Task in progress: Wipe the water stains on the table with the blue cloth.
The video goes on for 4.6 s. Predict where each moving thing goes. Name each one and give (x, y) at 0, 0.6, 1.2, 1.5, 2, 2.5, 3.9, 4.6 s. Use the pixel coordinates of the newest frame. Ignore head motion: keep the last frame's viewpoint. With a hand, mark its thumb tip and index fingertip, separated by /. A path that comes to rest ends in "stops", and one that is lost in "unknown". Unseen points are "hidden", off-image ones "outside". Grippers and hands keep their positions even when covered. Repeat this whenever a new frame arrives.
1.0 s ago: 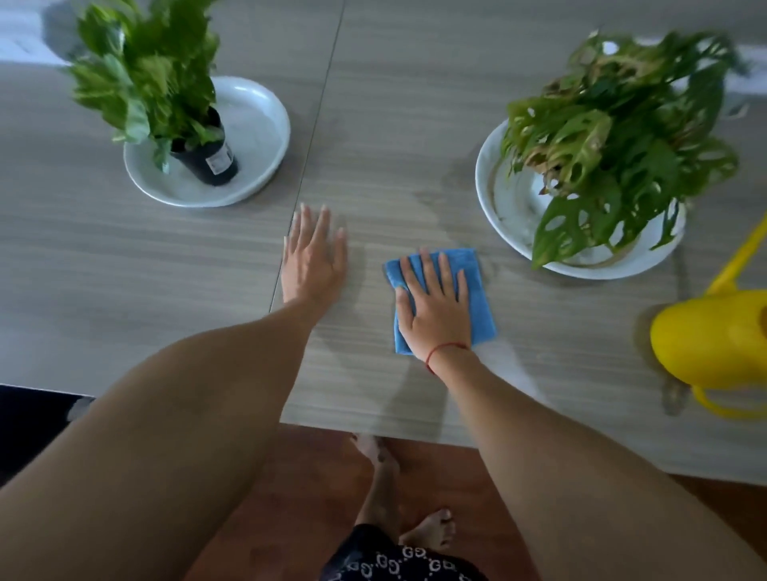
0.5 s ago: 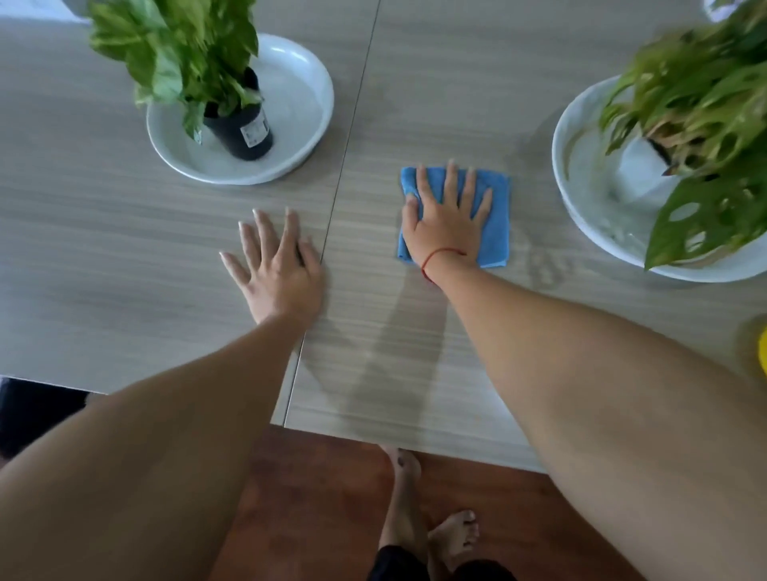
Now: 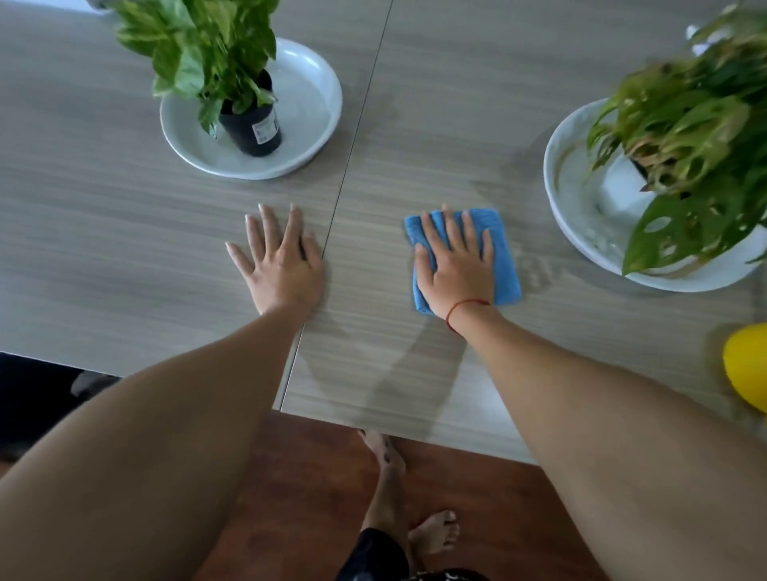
blue cloth: (463, 261) (379, 259) (288, 243) (284, 268) (505, 274) (466, 179) (386, 182) (502, 248)
left hand: (305, 235)/(293, 205) (285, 250)/(268, 200) (219, 265)/(194, 234) (209, 268)/(191, 238) (385, 218)/(380, 193) (408, 211)/(403, 174) (311, 202)/(311, 170) (390, 220)/(380, 186)
right hand: (424, 246)/(430, 217) (339, 253)/(338, 220) (244, 243)/(241, 211) (244, 273)/(238, 242) (472, 254)/(480, 226) (433, 161)/(442, 137) (347, 174)/(353, 146) (472, 228)/(482, 200)

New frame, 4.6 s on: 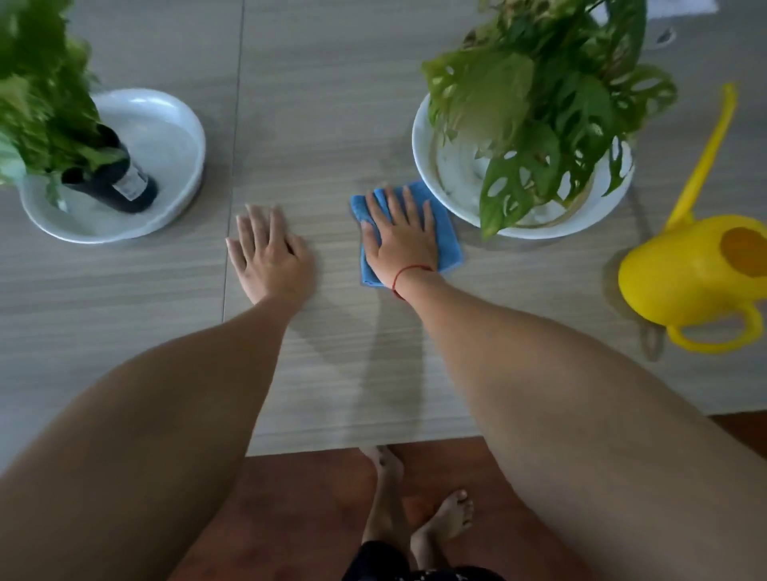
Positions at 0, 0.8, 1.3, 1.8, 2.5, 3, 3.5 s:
blue cloth: (405, 235) (521, 292) (586, 327) (571, 362) (522, 308) (522, 340) (502, 353)
left hand: (287, 237)/(269, 205) (406, 272)/(386, 237) (418, 287)/(392, 252) (418, 289)/(401, 253) (416, 290)/(401, 253) (418, 296)/(404, 260) (486, 355)/(464, 349)
right hand: (369, 223)/(374, 193) (483, 274)/(496, 241) (552, 302)/(564, 270) (535, 344)/(541, 304) (482, 300)/(493, 264) (482, 326)/(500, 290) (528, 350)/(546, 318)

